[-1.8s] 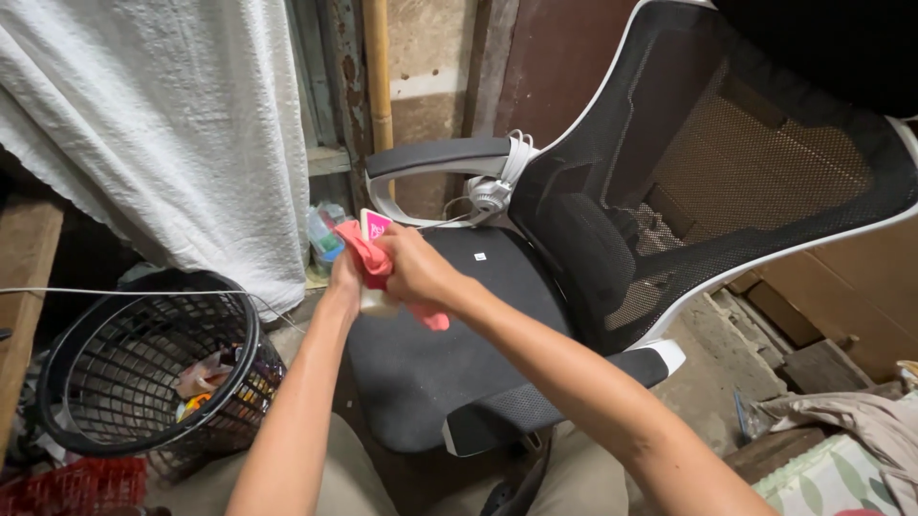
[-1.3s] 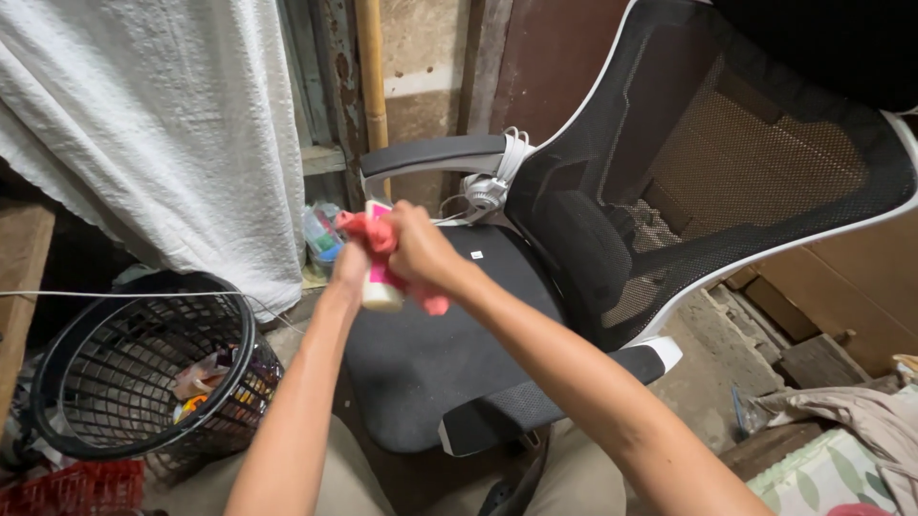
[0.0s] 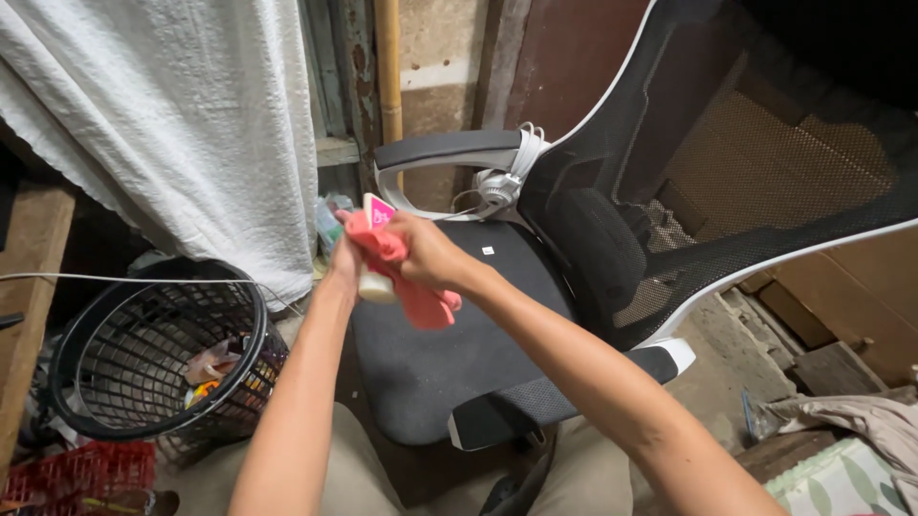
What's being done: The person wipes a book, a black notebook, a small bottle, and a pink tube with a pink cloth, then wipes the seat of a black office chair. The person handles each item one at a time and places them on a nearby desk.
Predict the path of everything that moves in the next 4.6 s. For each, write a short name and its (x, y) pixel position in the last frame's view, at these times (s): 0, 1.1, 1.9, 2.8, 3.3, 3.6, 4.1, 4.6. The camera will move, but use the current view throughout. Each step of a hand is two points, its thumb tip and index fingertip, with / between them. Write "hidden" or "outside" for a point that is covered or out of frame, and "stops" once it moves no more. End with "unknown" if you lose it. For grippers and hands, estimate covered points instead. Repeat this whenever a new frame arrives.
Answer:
pink and cream tube: (377, 249) (385, 258) (405, 262) (377, 247) (386, 269) (365, 248) (388, 254) (399, 263)
pink cloth: (399, 267) (399, 228) (410, 225) (389, 268) (400, 221) (417, 300) (398, 238) (412, 211)
left hand: (374, 194)/(406, 220) (361, 223)/(374, 253) (381, 204)/(418, 234) (363, 211)/(400, 231) (386, 228)/(391, 233) (352, 215)/(364, 227) (374, 192)/(398, 211) (371, 203)/(414, 225)
right hand: (388, 265)/(385, 254) (397, 210)/(392, 204) (417, 221)/(407, 214) (388, 277)/(390, 272) (392, 213)/(401, 211) (403, 293)/(405, 287) (399, 243)/(399, 238) (411, 209)/(412, 201)

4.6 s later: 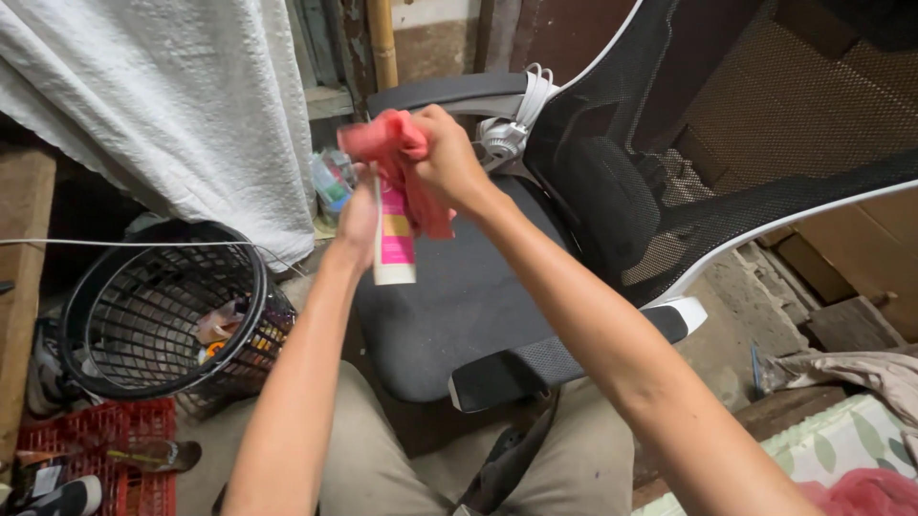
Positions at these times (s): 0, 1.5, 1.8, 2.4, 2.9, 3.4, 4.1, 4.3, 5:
pink and cream tube: (393, 221) (392, 231) (369, 221) (384, 228) (401, 243) (404, 231) (407, 222) (409, 229) (391, 230)
pink cloth: (404, 165) (407, 178) (415, 250) (376, 206) (396, 192) (425, 200) (430, 186) (402, 195) (382, 199)
left hand: (360, 157)/(407, 179) (382, 173)/(392, 183) (347, 169)/(353, 185) (351, 162)/(373, 166) (397, 169)/(415, 186) (394, 168)/(403, 171) (395, 169)/(404, 174) (393, 164)/(401, 171) (367, 168)/(393, 183)
right hand: (404, 162)/(405, 154) (394, 168)/(404, 171) (393, 239)/(404, 238) (386, 231)/(378, 215) (386, 189)/(389, 184) (400, 183)/(409, 177) (412, 174)/(422, 167) (389, 212)/(401, 209) (397, 231)/(396, 224)

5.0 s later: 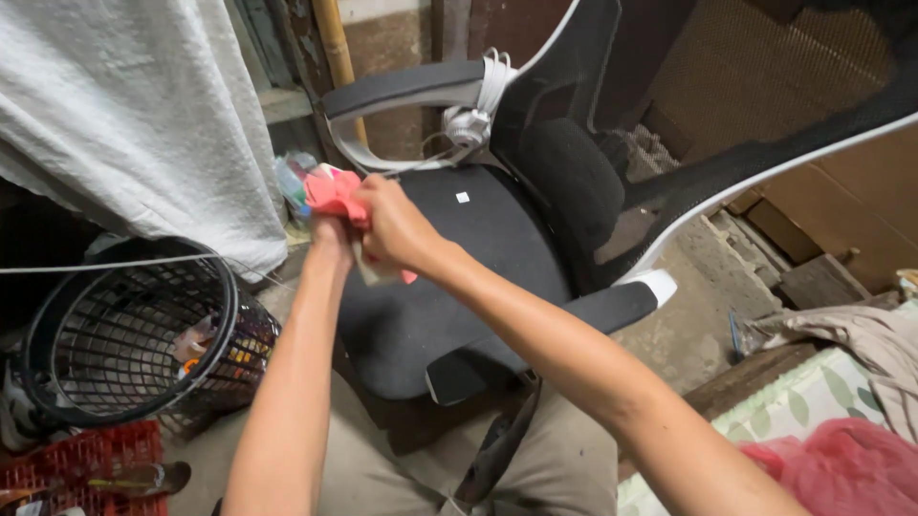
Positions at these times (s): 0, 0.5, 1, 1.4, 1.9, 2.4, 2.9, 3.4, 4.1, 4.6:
pink and cream tube: (359, 234) (352, 226) (318, 185) (343, 182) (332, 179) (309, 219) (165, 279) outside outside outside
pink cloth: (344, 204) (366, 215) (390, 220) (372, 181) (368, 200) (325, 180) (224, 273) outside outside outside
left hand: (327, 173)/(356, 186) (333, 166)/(333, 183) (295, 163)/(270, 171) (348, 170)/(345, 161) (320, 151)/(340, 166) (309, 180)/(316, 197) (162, 260)/(148, 245) outside outside outside
right hand: (363, 234)/(361, 227) (347, 229)/(358, 222) (379, 196)/(394, 202) (348, 178)/(365, 157) (354, 193)/(357, 188) (310, 169)/(314, 167) (180, 252)/(188, 250) outside outside outside

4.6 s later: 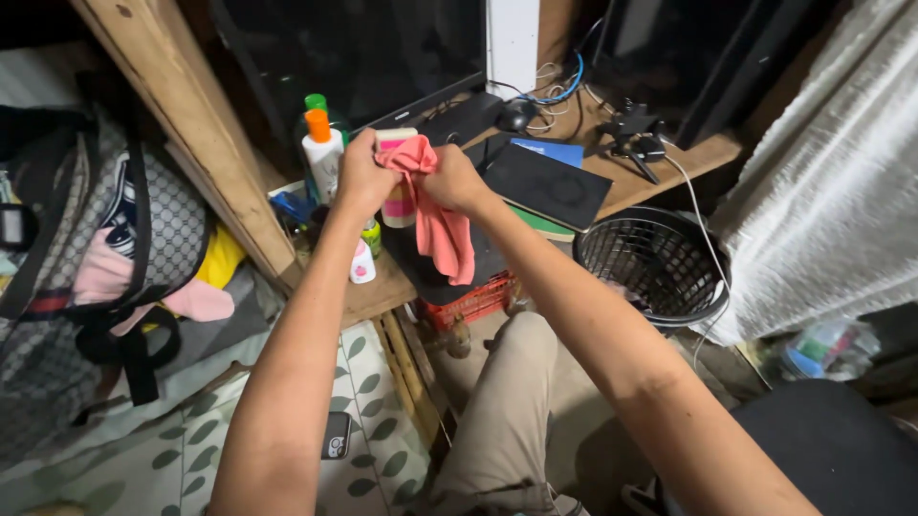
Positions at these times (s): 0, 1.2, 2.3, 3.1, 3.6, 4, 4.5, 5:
pink and cream tube: (397, 179) (378, 189) hidden hidden hidden hidden hidden hidden
pink cloth: (435, 209) (462, 242) (790, 340) outside outside outside stops
left hand: (398, 174)/(389, 151) (442, 182)/(440, 148) (805, 359)/(844, 324) outside outside outside outside outside
right hand: (413, 177)/(421, 179) (445, 196)/(442, 196) (806, 320)/(801, 327) outside outside outside outside outside

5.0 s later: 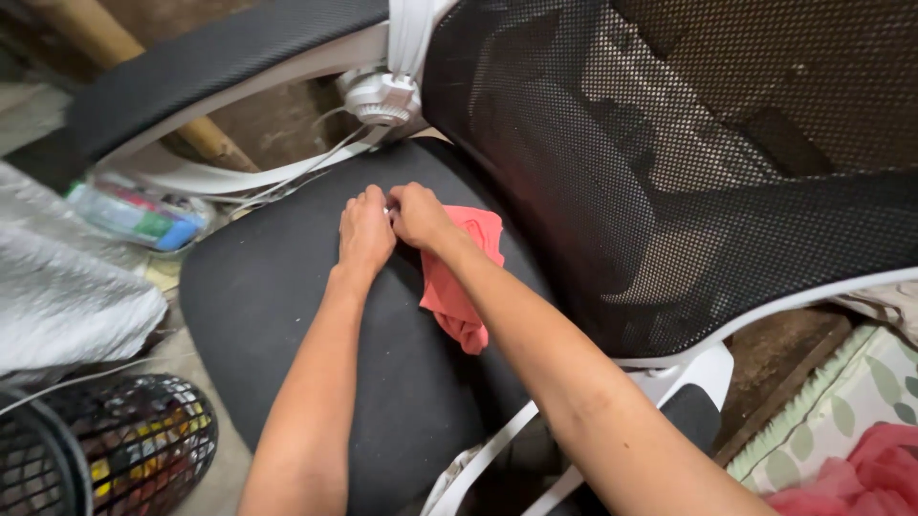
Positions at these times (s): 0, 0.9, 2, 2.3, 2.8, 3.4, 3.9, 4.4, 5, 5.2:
small white square piece: (390, 212) outside outside outside outside hidden hidden hidden hidden hidden
left hand: (387, 217)/(380, 210) outside outside outside outside outside outside outside (152, 382)/(161, 364) (287, 342)/(268, 324)
right hand: (391, 213)/(388, 210) outside outside outside outside outside outside outside (180, 361)/(194, 345) (312, 305)/(309, 290)

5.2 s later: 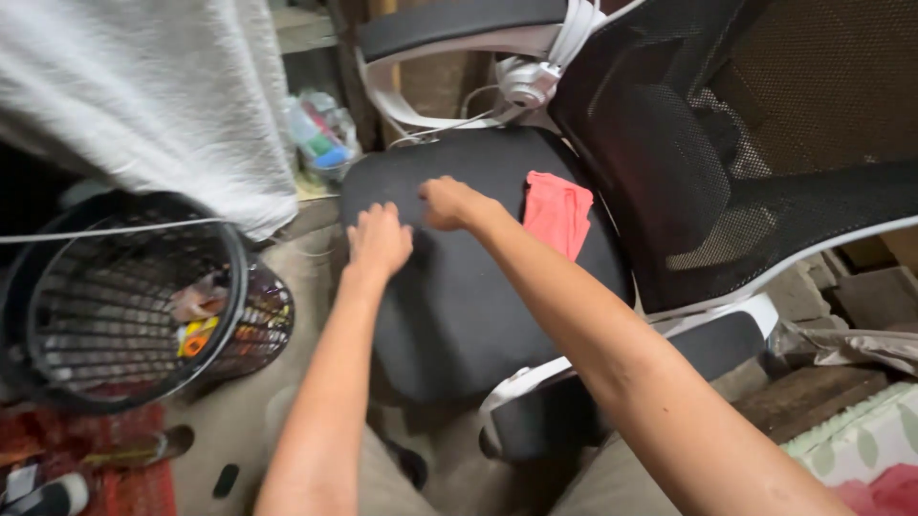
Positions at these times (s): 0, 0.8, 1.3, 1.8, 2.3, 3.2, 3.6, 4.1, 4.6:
pink cloth: (556, 215) (541, 238) (477, 212) (493, 200) (388, 233) (470, 259) (472, 274) (475, 300) (488, 263)
black mesh office chair: (612, 196) (612, 196) (612, 196) (612, 196) (612, 196) (612, 211) (612, 215) (615, 215) (608, 225)
left hand: (407, 229)/(394, 216) (440, 239)/(418, 204) (418, 236)/(396, 205) (399, 228)/(383, 204) (346, 211)/(323, 192) (404, 285)/(373, 247) (411, 304)/(375, 263) (423, 312)/(386, 270) (408, 318)/(390, 258)
right hand: (426, 215)/(424, 207) (507, 226)/(548, 189) (470, 206)/(475, 194) (481, 201)/(481, 183) (384, 235)/(371, 224) (454, 272)/(457, 235) (457, 285)/(453, 250) (464, 311)/(453, 275) (485, 281)/(477, 244)

